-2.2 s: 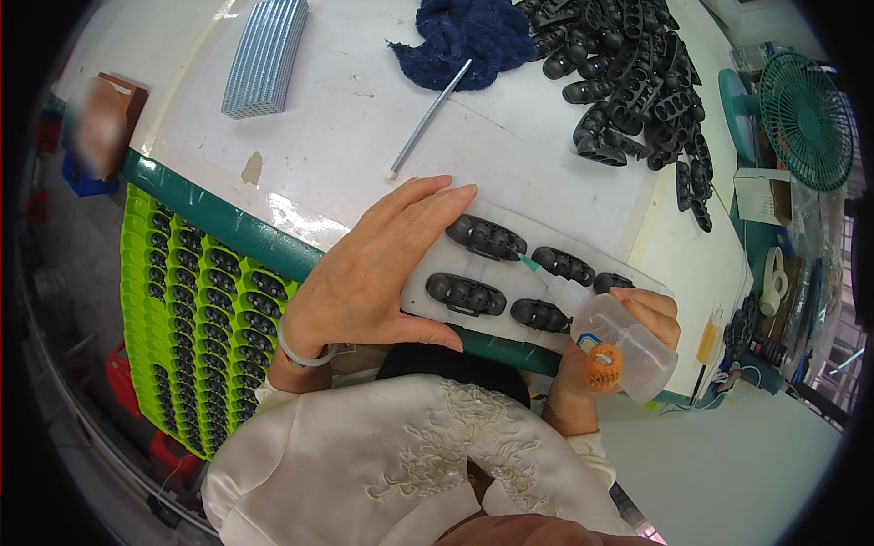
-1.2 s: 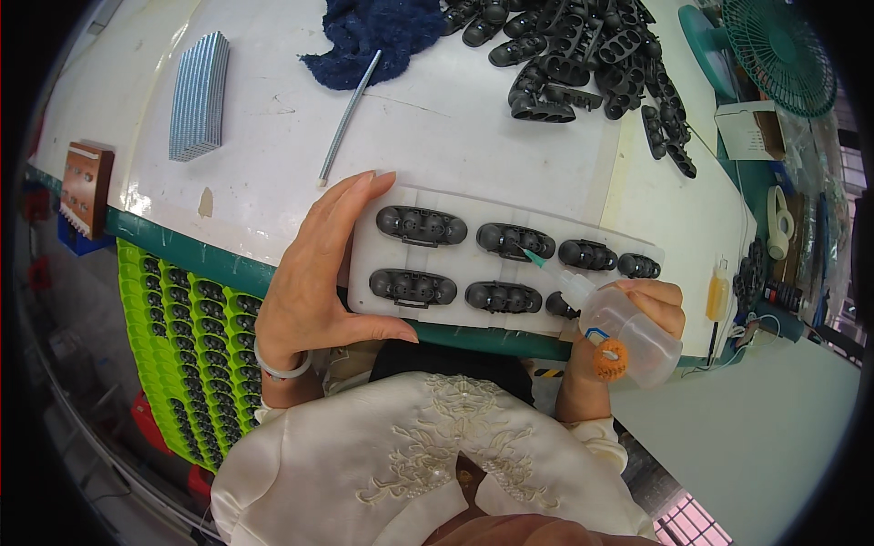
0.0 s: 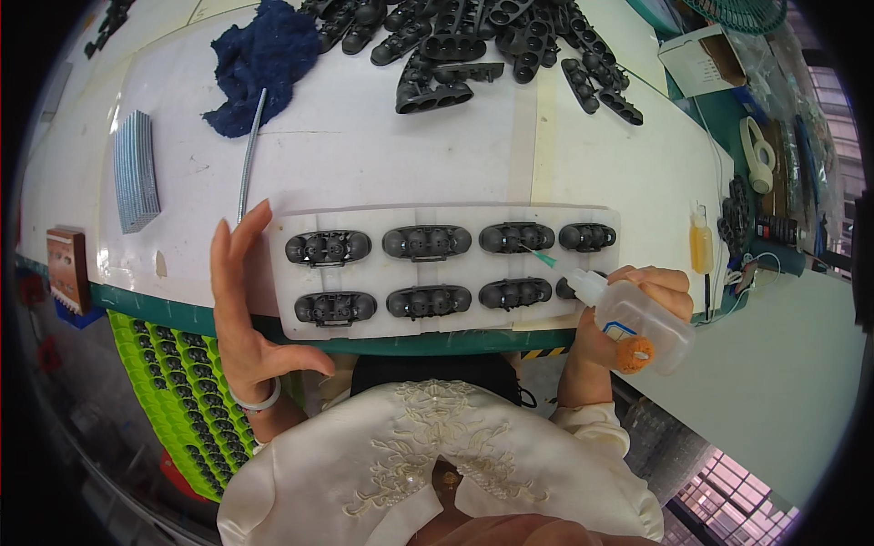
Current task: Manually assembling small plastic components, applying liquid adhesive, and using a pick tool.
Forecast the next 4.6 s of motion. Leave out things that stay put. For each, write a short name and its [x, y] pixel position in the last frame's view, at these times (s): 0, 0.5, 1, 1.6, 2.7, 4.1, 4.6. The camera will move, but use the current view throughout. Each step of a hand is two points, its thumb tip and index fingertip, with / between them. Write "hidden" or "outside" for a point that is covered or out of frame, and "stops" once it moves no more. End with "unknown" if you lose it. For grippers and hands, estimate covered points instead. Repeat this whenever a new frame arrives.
clear glue bottle with needle tip: [638, 322] [634, 319] [645, 317] [676, 314] [678, 318] [472, 413] [483, 393]
right hand: [640, 321]/[638, 282] [626, 302]/[634, 276] [632, 286]/[639, 279] [677, 307]/[678, 279] [686, 334]/[683, 289] [459, 407]/[475, 390] [465, 391]/[486, 373]

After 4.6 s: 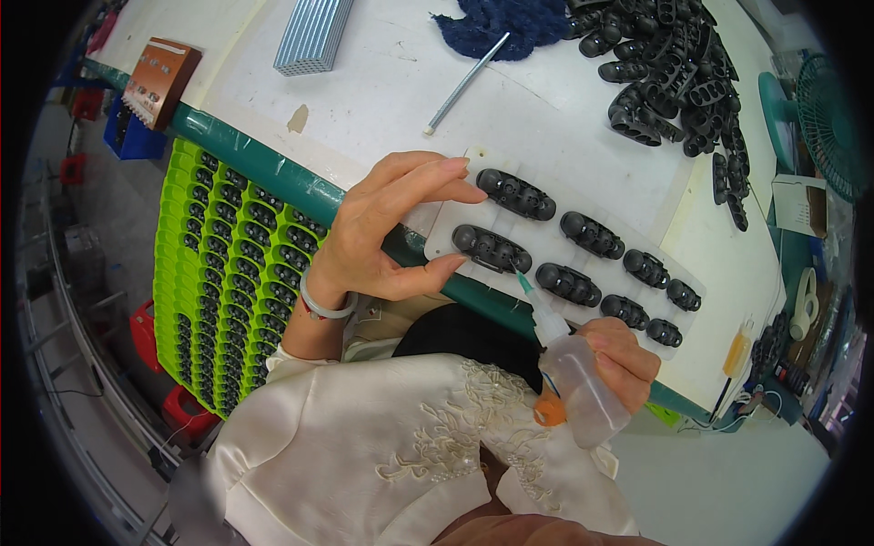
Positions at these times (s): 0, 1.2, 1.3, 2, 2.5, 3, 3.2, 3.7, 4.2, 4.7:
clear glue bottle with needle tip: [580, 384] [643, 388] [641, 385] [644, 385] [672, 393] [652, 386] [680, 397] [678, 398] [691, 403] [684, 399]
left hand: [453, 252]/[463, 159] [407, 223]/[380, 132] [407, 223]/[380, 132] [409, 224]/[378, 132] [410, 225]/[376, 131] [405, 221]/[370, 128] [408, 221]/[371, 125] [400, 212]/[361, 119] [392, 207]/[359, 116] [394, 202]/[359, 113]
right hand: [560, 377]/[595, 366] [618, 352]/[652, 362] [620, 350]/[653, 362] [623, 344]/[656, 357] [664, 410]/[678, 363] [633, 373]/[657, 358] [677, 408]/[682, 367] [652, 417]/[686, 376] [677, 426]/[694, 383] [670, 426]/[686, 377]

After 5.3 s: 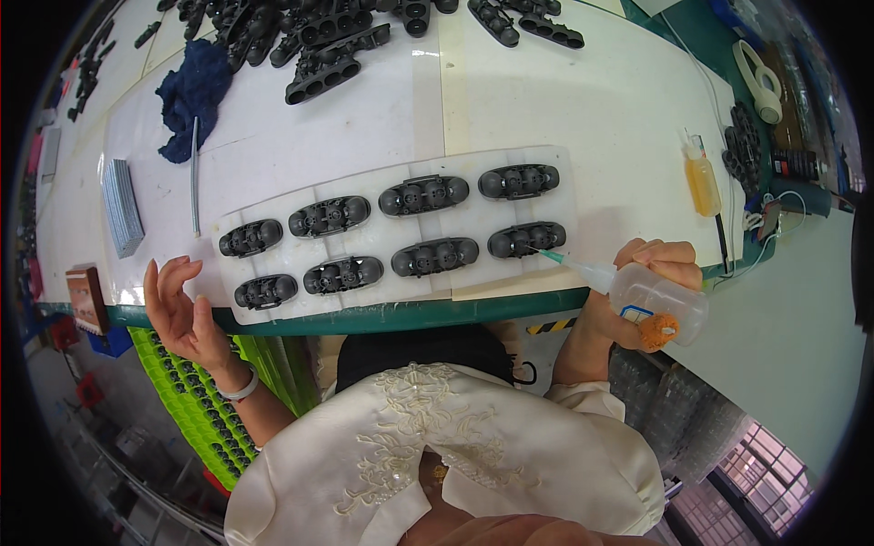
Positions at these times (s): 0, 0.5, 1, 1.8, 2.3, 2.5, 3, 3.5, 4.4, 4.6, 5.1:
clear glue bottle with needle tip: [651, 302] [668, 303] [644, 321] [700, 274] [692, 76] [688, 71] [679, 75] stops
thin silver metal rod: [194, 176] [194, 176] [194, 176] [194, 176] [194, 176] [194, 176] [194, 176] [192, 163] [164, 233] [168, 237] [157, 247]
right hand: [647, 343]/[650, 263] [665, 349]/[670, 267] [636, 334]/[652, 291] [703, 316]/[721, 253] [664, 67]/[701, 59] [662, 66]/[691, 57] [543, 367]/[558, 353] [469, 271]/[469, 262] [462, 288]/[459, 273] [463, 280]/[459, 264] [481, 264]/[477, 245]

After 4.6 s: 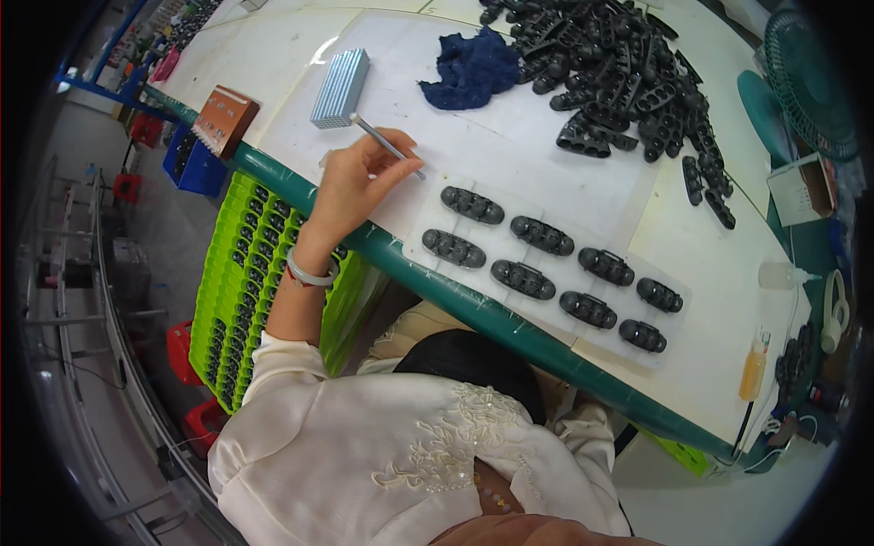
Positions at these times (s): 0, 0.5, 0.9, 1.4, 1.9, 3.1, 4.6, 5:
thin silver metal rod: [386, 145] [373, 143] [567, 153] [692, 237] [681, 250] [690, 258] [681, 248] [676, 244]
left hand: [414, 167]/[409, 148] [414, 159]/[413, 152] [582, 193]/[590, 190] [690, 279]/[688, 274] [678, 277]/[681, 270] [662, 289]/[673, 286] [654, 282]/[661, 281] [652, 278]/[660, 277]
right hand: [535, 354]/[540, 340] [561, 350]/[567, 333] [583, 480]/[575, 466] [671, 323]/[677, 299] [664, 314]/[663, 297] [680, 311]/[667, 299] [678, 298]/[671, 297] [669, 300]/[659, 290]

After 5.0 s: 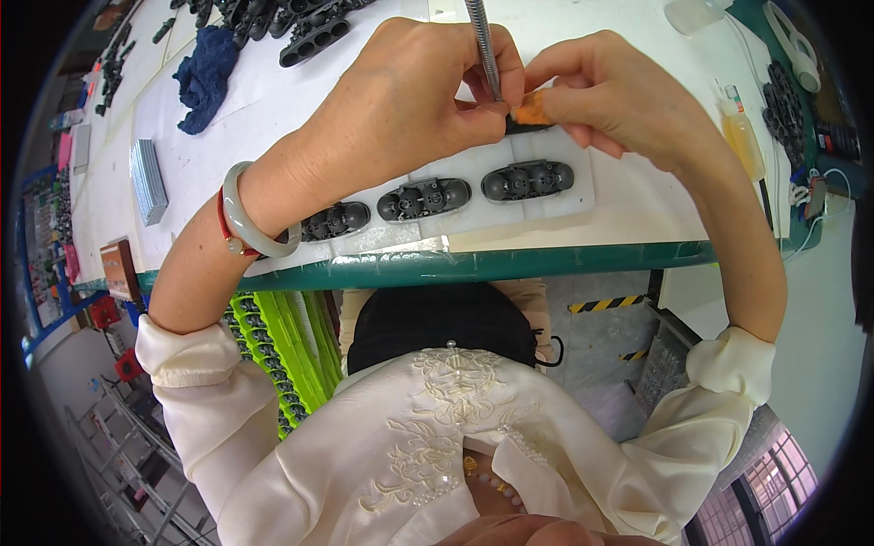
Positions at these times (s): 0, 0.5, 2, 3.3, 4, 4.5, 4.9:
thin silver metal rod: [483, 41] [415, 10] [389, 62] [422, 60] [397, 60] [414, 43] [389, 55]
left hand: [485, 103]/[494, 94] [435, 24]/[424, 14] [405, 126]/[408, 121] [423, 126]/[426, 109] [425, 118]/[429, 105] [425, 119]/[435, 102] [371, 59]/[362, 42]
right hand: [535, 113]/[522, 109] [521, 105]/[521, 103] [540, 87]/[524, 82] [484, 114]/[468, 113] [465, 118]/[465, 122] [479, 115]/[467, 120] [457, 117]/[460, 122]

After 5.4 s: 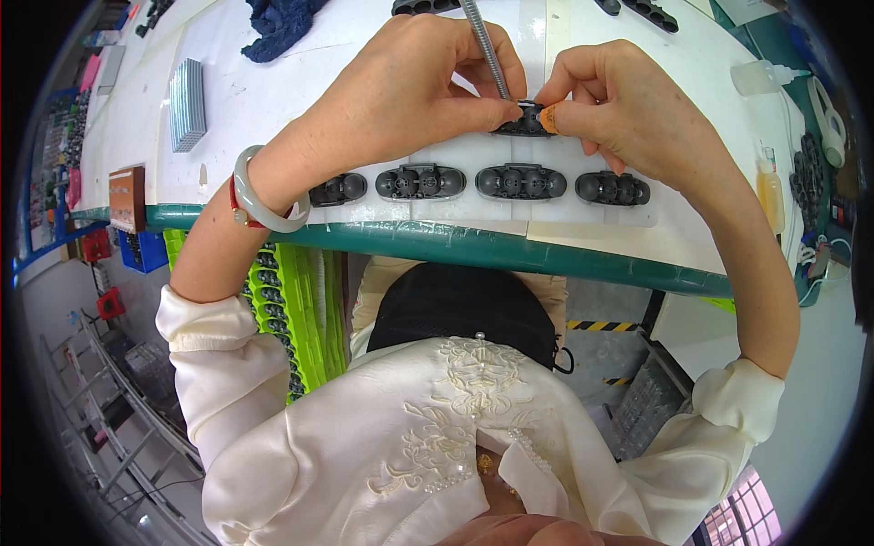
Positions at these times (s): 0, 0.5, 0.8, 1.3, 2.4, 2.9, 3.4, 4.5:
thin silver metal rod: [485, 44] [481, 47] [481, 49] [430, 16] [405, 57] [380, 58] [371, 49] [370, 68]
left hand: [496, 112]/[499, 103] [482, 106]/[493, 101] [481, 108]/[489, 101] [465, 27]/[454, 7] [416, 110]/[424, 103] [419, 117]/[419, 110] [406, 101]/[417, 90] [385, 120]/[388, 111]
right hand: [564, 121]/[564, 119] [533, 106]/[529, 110] [540, 108]/[534, 110] [520, 106]/[531, 114] [536, 116]/[540, 114] [492, 76]/[480, 72] [453, 113]/[462, 118] [451, 110]/[455, 109]

